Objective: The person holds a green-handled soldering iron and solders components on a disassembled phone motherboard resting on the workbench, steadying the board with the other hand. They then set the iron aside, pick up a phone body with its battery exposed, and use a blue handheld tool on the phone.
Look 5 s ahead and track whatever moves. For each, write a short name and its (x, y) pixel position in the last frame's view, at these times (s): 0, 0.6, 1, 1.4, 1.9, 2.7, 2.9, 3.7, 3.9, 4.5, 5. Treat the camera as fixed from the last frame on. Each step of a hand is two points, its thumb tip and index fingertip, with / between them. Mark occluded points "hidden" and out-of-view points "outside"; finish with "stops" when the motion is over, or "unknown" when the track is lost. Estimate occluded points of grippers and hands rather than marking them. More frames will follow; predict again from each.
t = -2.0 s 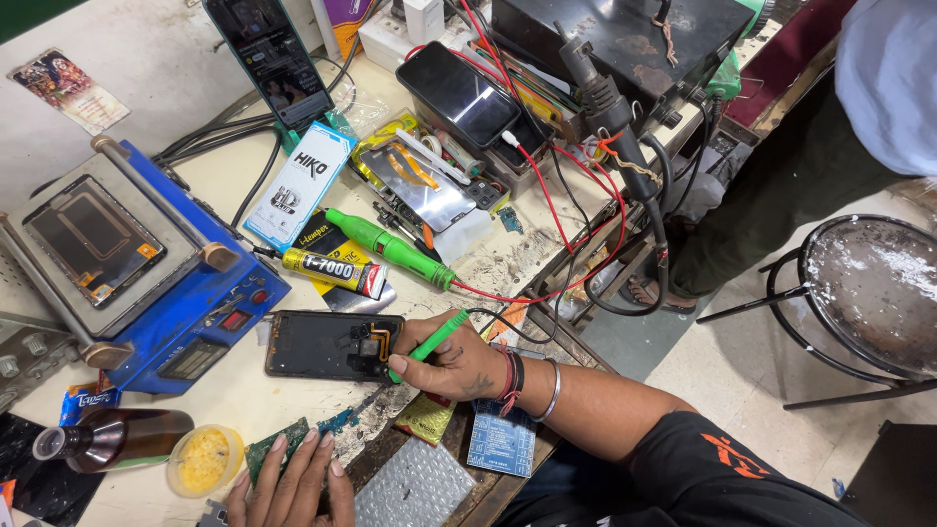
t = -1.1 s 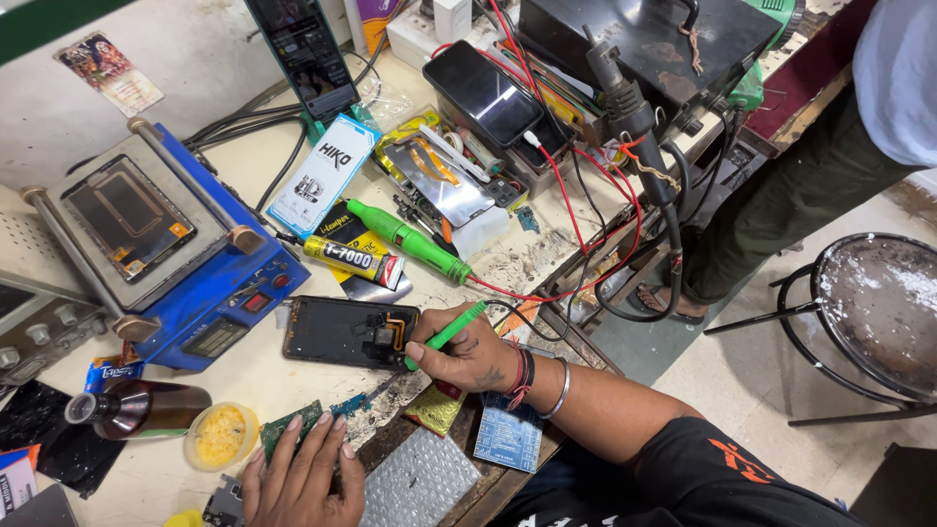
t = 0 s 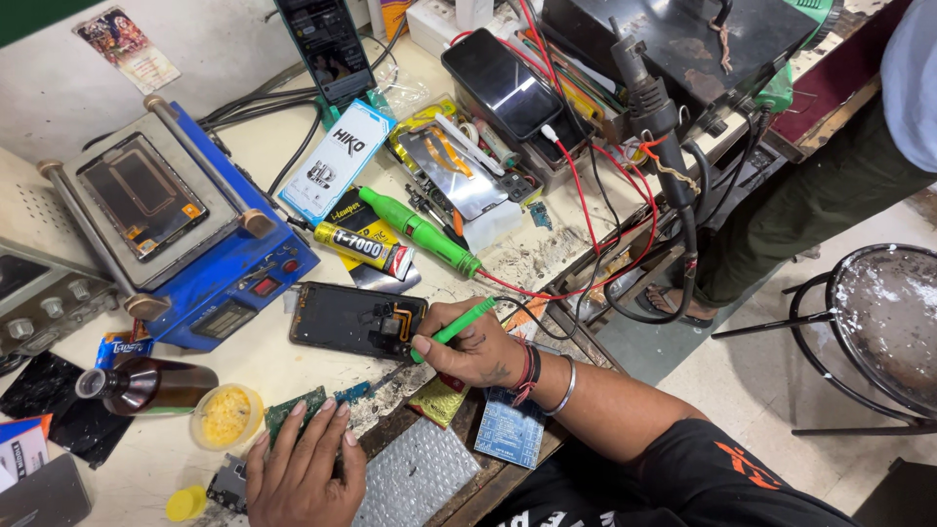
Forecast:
green-handled soldering iron: (444, 335) (461, 326) (474, 316) (482, 305) (485, 294) (502, 297) (502, 298) (501, 301) (502, 299) (498, 301) (487, 301)
left hand: (342, 433)/(341, 411) (350, 422)/(351, 404) (358, 417)/(356, 399) (363, 415)/(360, 395) (368, 410)/(365, 390) (373, 411)/(366, 393) (374, 411)/(368, 393) (375, 409)/(369, 392) (374, 410)/(369, 391) stops
right hand: (419, 344)/(428, 350) (437, 332)/(445, 340) (448, 316)/(456, 325) (459, 305)/(464, 314) (462, 294)/(468, 302) (476, 301)/(490, 304) (476, 302)/(489, 305) (474, 302)/(489, 306) (476, 300)/(491, 304) (469, 304)/(485, 308) (461, 302)/(468, 309)

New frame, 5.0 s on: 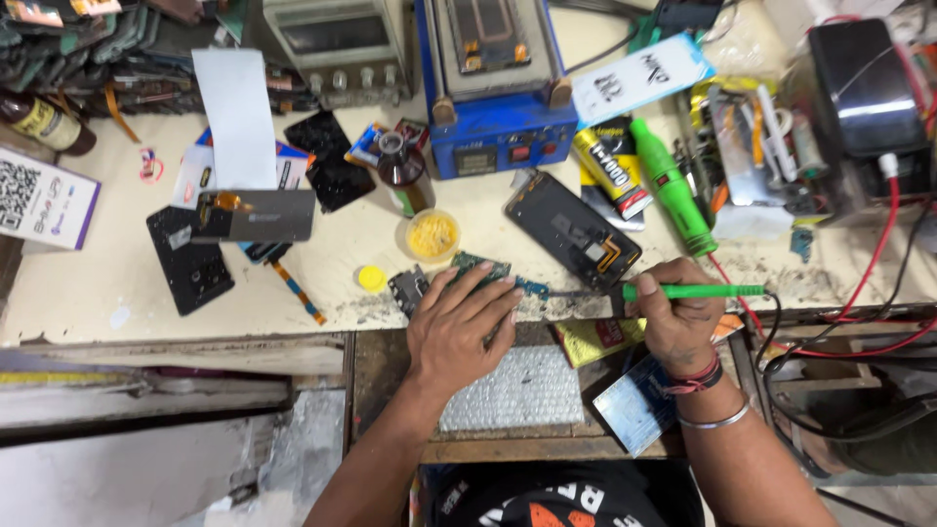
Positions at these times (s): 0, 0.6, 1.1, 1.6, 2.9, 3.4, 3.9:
green-handled soldering iron: (669, 291) (644, 291) (629, 290) (630, 289) outside hidden hidden
left hand: (509, 309)/(516, 294) (496, 308)/(503, 293) (485, 305)/(491, 292) (484, 307)/(490, 293) (499, 306)/(503, 292) stops
right hand: (644, 276)/(643, 287) (619, 279)/(616, 292) (604, 280)/(603, 296) (605, 279)/(603, 293) outside unknown

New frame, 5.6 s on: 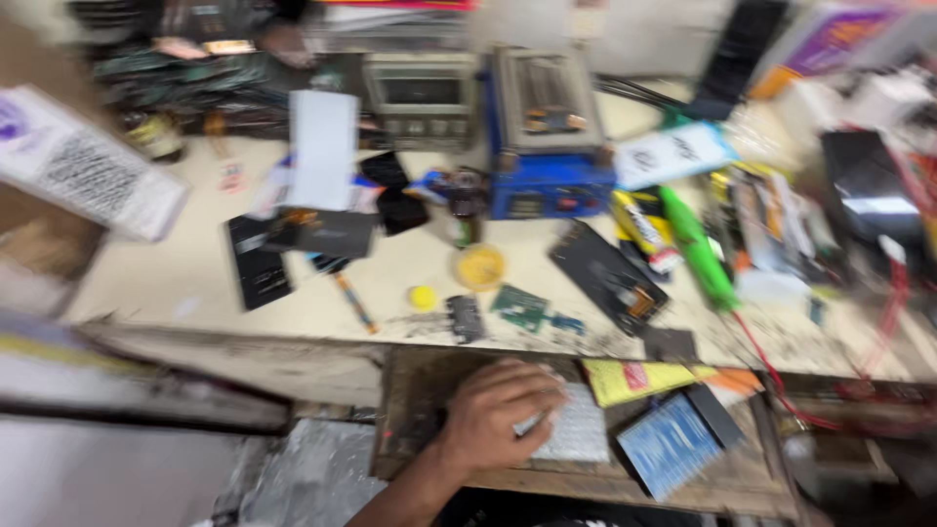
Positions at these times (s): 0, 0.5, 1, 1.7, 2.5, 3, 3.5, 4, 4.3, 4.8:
phone body with exposed battery: hidden hidden hidden outside (673, 469) (591, 418) (539, 421) stops
grey and black motherboard cover plate: (464, 318) (464, 318) (464, 318) (464, 318) (464, 318) (464, 318) (464, 318) (465, 334) (505, 397) (497, 408)
left hand: (550, 413)/(558, 398) (540, 439)/(547, 423) (516, 446)/(527, 431) (507, 446)/(517, 432) (607, 483)/(617, 457) (529, 437)/(519, 408) (488, 387)/(475, 350) (466, 365)/(474, 345) (493, 436)/(509, 408) (491, 460)/(501, 427)

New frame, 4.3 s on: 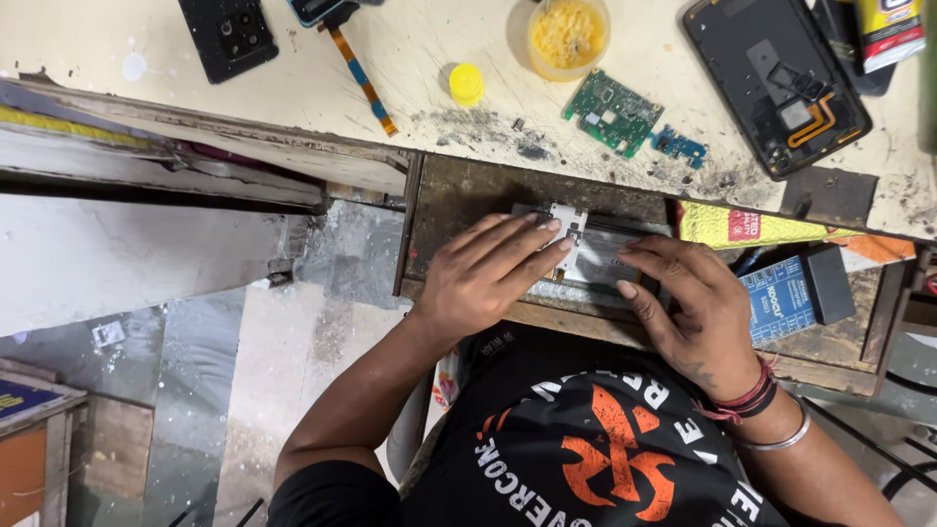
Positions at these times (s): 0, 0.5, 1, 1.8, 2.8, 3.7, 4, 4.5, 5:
phone body with exposed battery: (600, 256) (592, 255) (553, 250) (545, 247) (545, 252) (556, 254) (555, 252) (570, 255) (581, 251)
grey and black motherboard cover plate: (565, 239) (549, 243) (536, 251) stops
left hand: (536, 266)/(562, 240) (529, 284)/(547, 254) (540, 275)/(540, 209) (535, 266)/(534, 210) (527, 271)/(532, 222) (533, 265)/(538, 225) (532, 264)/(540, 226) (526, 275)/(545, 229) (530, 270)/(545, 217)
right hand: (625, 287)/(628, 254) (596, 286)/(596, 245) (559, 274)/(551, 227) (550, 268)/(551, 218) (555, 284)/(544, 239) (564, 286)/(554, 246) (560, 284)/(553, 245) (564, 293)/(547, 241) (551, 311)/(543, 239)

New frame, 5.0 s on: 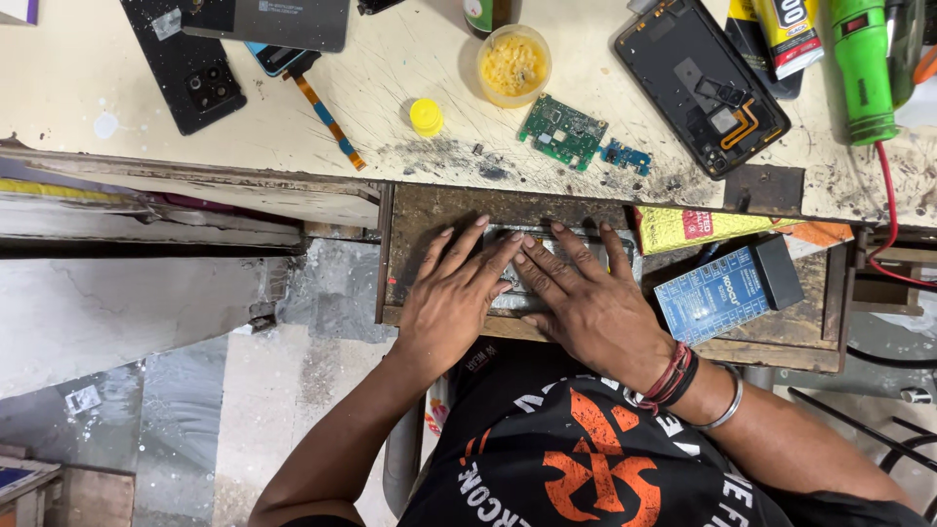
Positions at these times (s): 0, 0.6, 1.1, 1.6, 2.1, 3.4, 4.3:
yellow bottle cap: (426, 116) (426, 116) (426, 116) (437, 117) outside outside outside
left hand: (508, 287)/(516, 234) (506, 282)/(516, 233) (513, 286)/(516, 243) (449, 130)/(440, 86) outside outside outside
right hand: (533, 324)/(517, 255) (538, 329)/(522, 258) (544, 333)/(533, 269) (589, 324)/(585, 284) (600, 319)/(599, 284) (589, 327)/(586, 293) (603, 328)/(600, 294)

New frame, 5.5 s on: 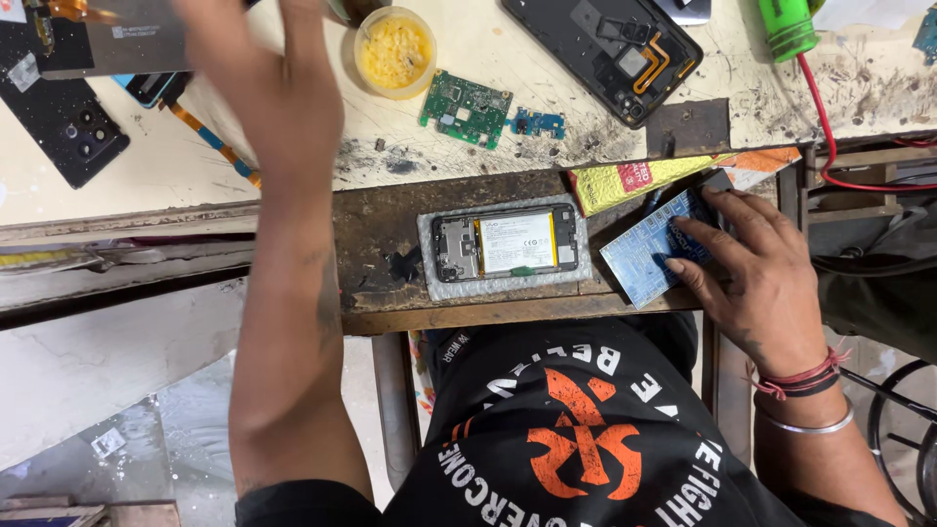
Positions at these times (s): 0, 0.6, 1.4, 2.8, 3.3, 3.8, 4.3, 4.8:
phone body with exposed battery: (507, 243) (507, 244) (507, 244) (529, 239) (533, 236) stops
blue box with black end: (666, 242) (680, 256) (754, 212) outside hidden hidden hidden hidden
small blue screwdriver: (653, 201) (653, 201) (653, 201) (645, 246) (649, 228) (650, 226) (641, 224) (636, 220)
right hand: (671, 264)/(684, 220) (694, 294)/(677, 194) (787, 221)/(812, 196) (676, 258)/(651, 227) (658, 239)/(656, 217) (657, 236)/(661, 219) (647, 237)/(650, 215) (644, 233)/(648, 212)

